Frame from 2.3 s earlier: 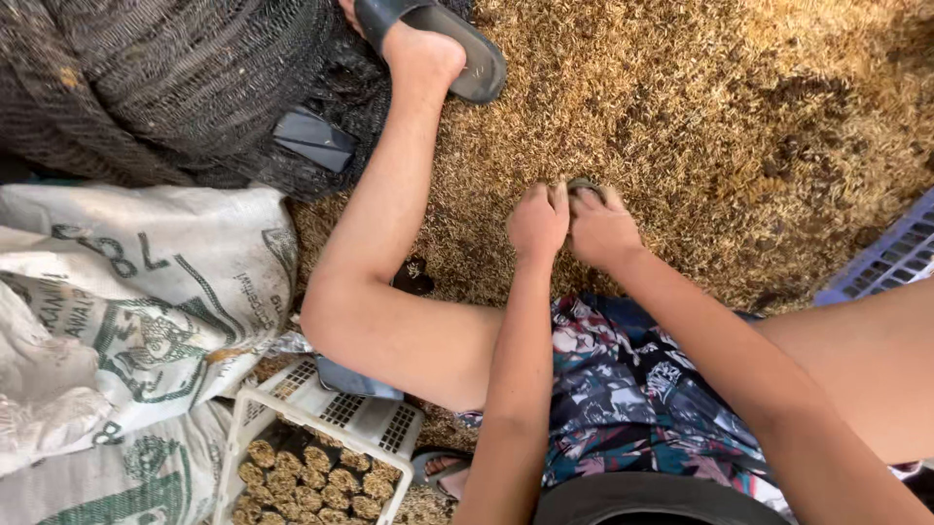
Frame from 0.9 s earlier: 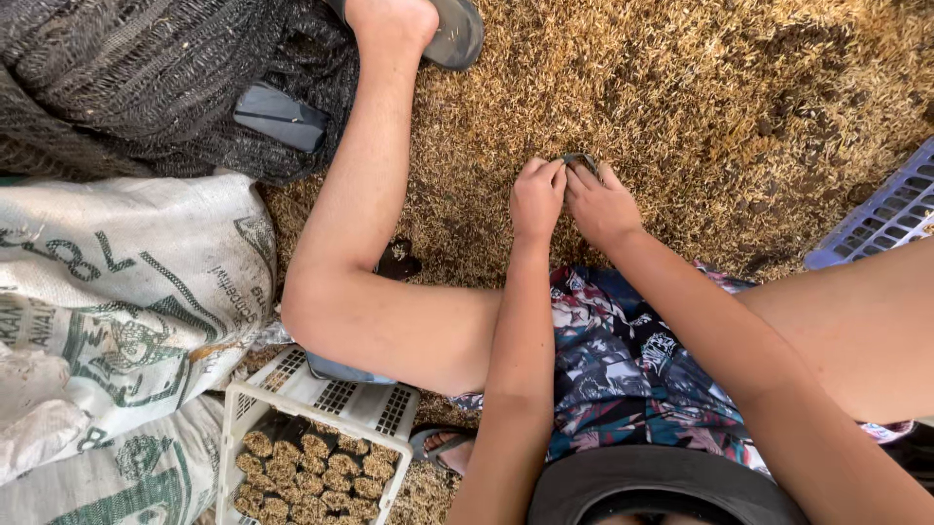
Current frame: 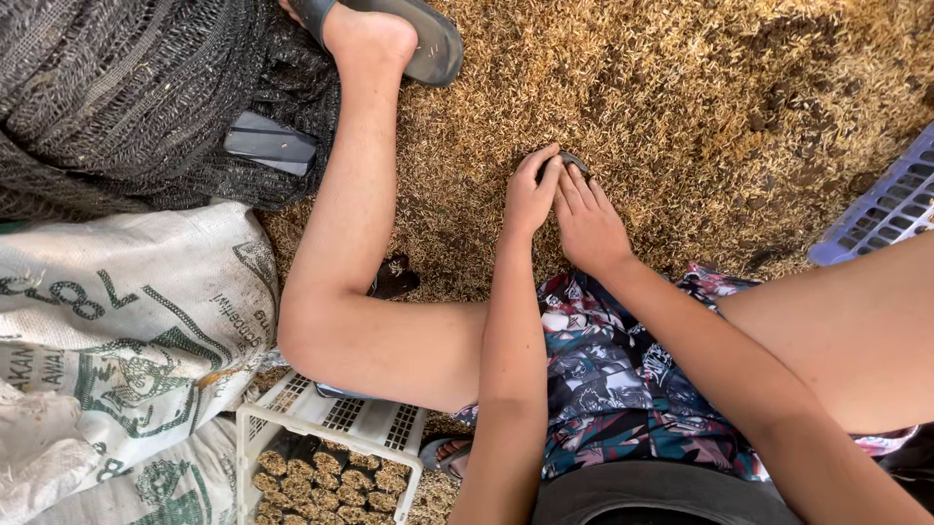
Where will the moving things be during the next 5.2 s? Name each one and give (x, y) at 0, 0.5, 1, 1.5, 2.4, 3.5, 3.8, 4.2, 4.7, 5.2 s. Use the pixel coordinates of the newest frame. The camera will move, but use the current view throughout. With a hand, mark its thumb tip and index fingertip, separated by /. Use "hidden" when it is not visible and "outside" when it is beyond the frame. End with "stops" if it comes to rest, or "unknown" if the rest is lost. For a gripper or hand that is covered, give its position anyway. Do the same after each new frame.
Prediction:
left hand: (553, 160)/(554, 145) (553, 173)/(556, 160) (565, 164)/(570, 143) (573, 167)/(572, 156) (555, 179)/(540, 178) (539, 169)/(533, 186) (545, 182)/(542, 201) (546, 177)/(541, 200) (547, 164)/(538, 171) (545, 160)/(544, 172)
right hand: (565, 216)/(560, 177) (563, 223)/(559, 185) (625, 156)/(647, 113) (626, 209)/(612, 194) (640, 199)/(668, 188) (581, 190)/(568, 154) (595, 209)/(561, 172) (594, 207)/(566, 184) (590, 211)/(563, 175) (583, 211)/(558, 193)

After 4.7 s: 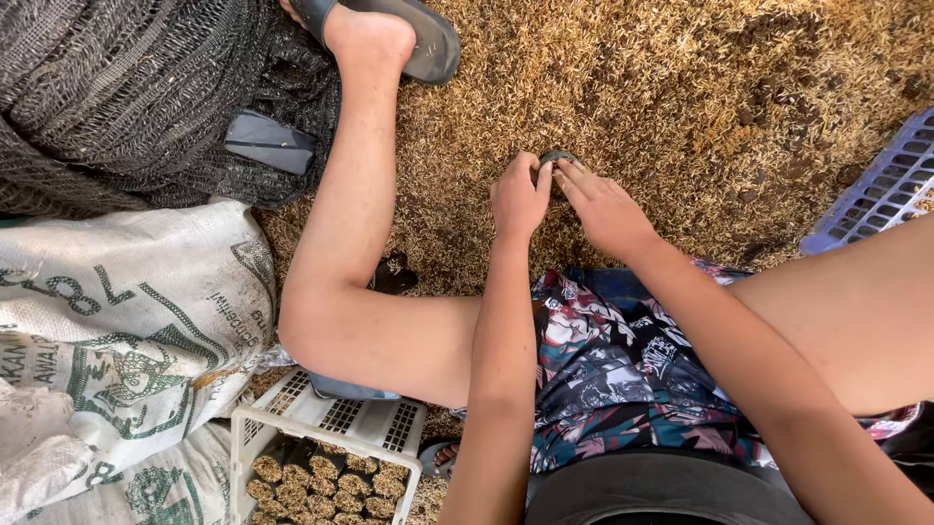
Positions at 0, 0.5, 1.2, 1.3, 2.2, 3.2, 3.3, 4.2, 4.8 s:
small black plastic seedling bag: (558, 166) (561, 174) (559, 173) (560, 172) (560, 186) (554, 177) (553, 178) (543, 188) (541, 179)
left hand: (546, 163)/(537, 170) (543, 160)/(543, 171) (564, 159)/(564, 153) (560, 160)/(560, 153) (547, 150)/(542, 163) (543, 194)/(543, 215) (542, 194)/(541, 216) (534, 201)/(528, 201) (534, 201)/(532, 209)
right hand: (589, 209)/(561, 174) (583, 210)/(556, 192) (593, 219)/(594, 208) (591, 202)/(591, 188) (566, 204)/(562, 177) (579, 193)/(568, 170) (576, 193)/(560, 163) (559, 221)/(540, 183) (553, 201)/(550, 197)

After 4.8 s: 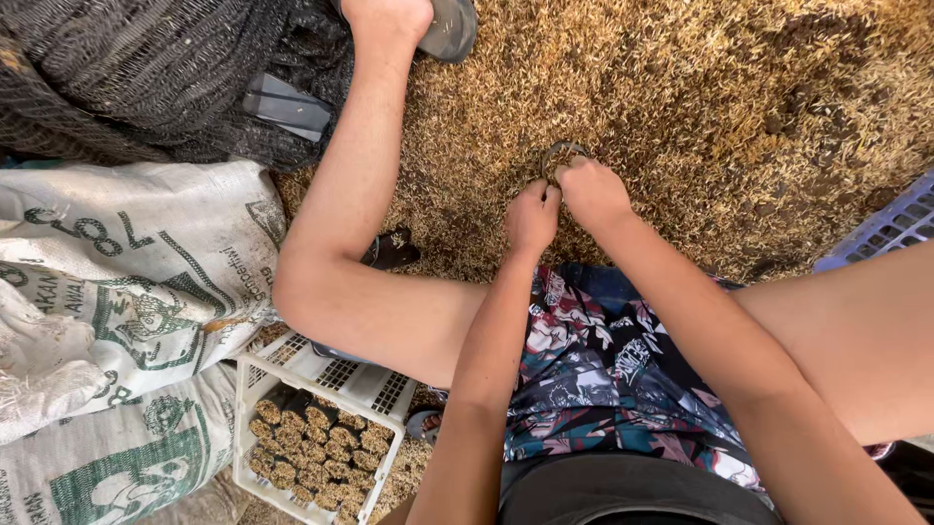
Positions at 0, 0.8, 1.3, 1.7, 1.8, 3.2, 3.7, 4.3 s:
left hand: (555, 184)/(552, 192) (561, 160)/(545, 167) (558, 167)/(553, 181) (551, 151)/(550, 159) (549, 140)/(549, 141) (549, 160)/(541, 160) (541, 154)/(539, 164) (548, 165)/(542, 170)
right hand: (574, 186)/(571, 181) (643, 120)/(648, 87) (592, 200)/(569, 162) (611, 189)/(593, 144) (610, 181)/(614, 137) (589, 223)/(575, 202) (592, 183)/(593, 163) (582, 202)/(564, 161)

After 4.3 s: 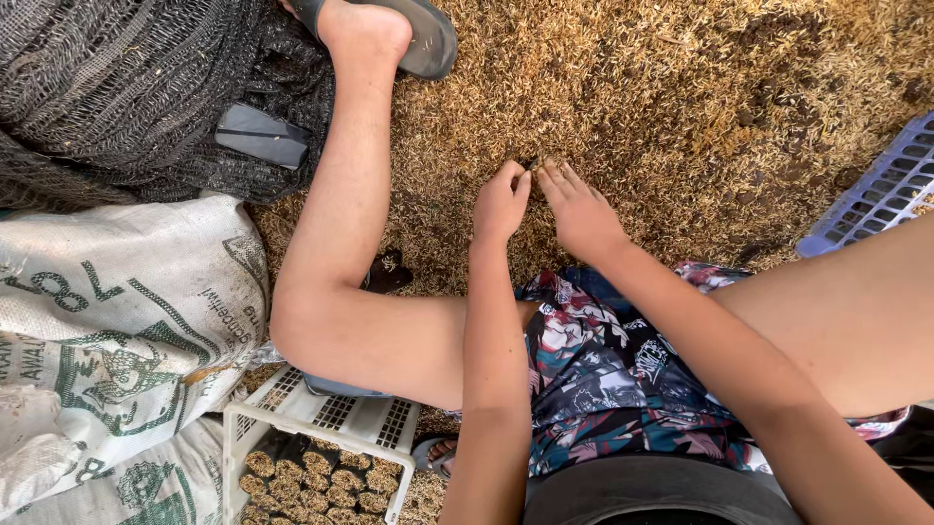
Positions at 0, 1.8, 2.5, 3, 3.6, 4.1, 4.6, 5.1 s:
small black plastic seedling bag: (537, 176) outside outside outside outside outside hidden hidden
small black plastic seedling bag: hidden hidden hidden hidden hidden hidden outside (598, 191)
left hand: (528, 174)/(523, 179) (513, 172)/(522, 162) (431, 124)/(430, 106) outside (552, 186)/(555, 177) (536, 184)/(538, 177) (550, 185)/(555, 177) (549, 207)/(560, 175)
right hand: (566, 207)/(544, 169) outside outside outside outside outside outside (653, 188)/(653, 174)

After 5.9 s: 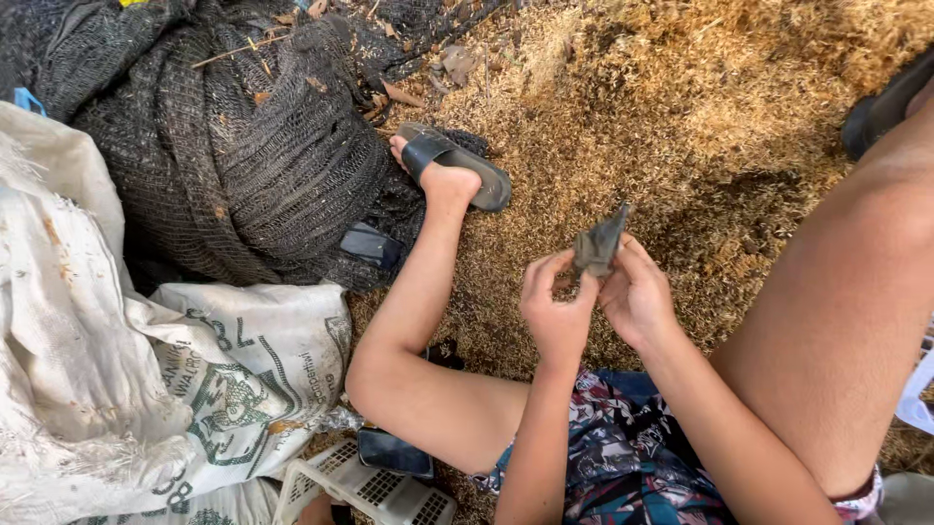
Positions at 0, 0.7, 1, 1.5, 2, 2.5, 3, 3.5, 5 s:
small black plastic seedling bag: (598, 244) (568, 237) (564, 242) (558, 251) (573, 254) (573, 253) (575, 257) (585, 272) (485, 218)
left hand: (590, 270)/(574, 250) (545, 257)/(536, 252) (532, 264)/(527, 263) (516, 264)/(513, 252) (530, 255)/(521, 244) (525, 258)/(523, 257) (539, 248)/(526, 222) (554, 257)/(576, 248) (476, 226)/(472, 206)
right hand: (619, 244)/(605, 235) (634, 232)/(637, 232) (584, 252)/(582, 248) (604, 261)/(584, 255) (582, 272)/(580, 248) (580, 261)/(571, 247) (576, 263)/(563, 255) (596, 256)/(591, 239) (546, 251)/(540, 224)

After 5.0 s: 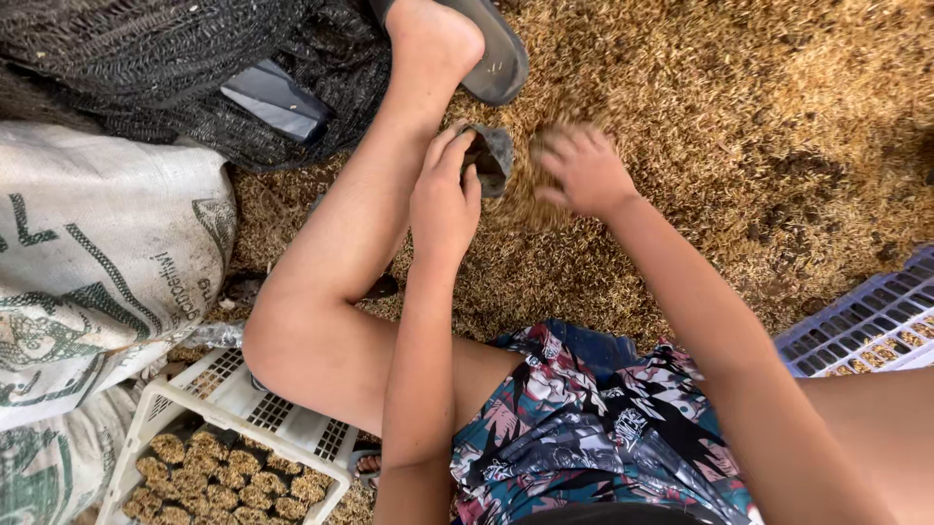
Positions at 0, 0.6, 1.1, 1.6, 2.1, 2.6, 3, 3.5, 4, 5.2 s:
small black plastic seedling bag: (486, 159) (502, 159) (485, 155) (548, 196) (575, 237) (575, 235) (567, 217) (573, 219) (577, 223) (547, 209)
left hand: (469, 168)/(468, 132) (485, 168)/(485, 132) (470, 170)/(480, 171) (533, 206)/(536, 174) (566, 242)/(580, 218) (566, 237)/(575, 202) (543, 233)/(555, 210) (556, 219)/(575, 200) (562, 222)/(577, 201) (568, 209)/(564, 194)
right hand: (537, 196)/(536, 152) (587, 188)/(576, 155) (650, 112)/(660, 34) (578, 261)/(571, 230) (595, 229)/(588, 223) (597, 239)/(584, 213) (660, 179)/(667, 141) (606, 267)/(608, 239) (585, 247)/(595, 210) (618, 204)/(643, 154)

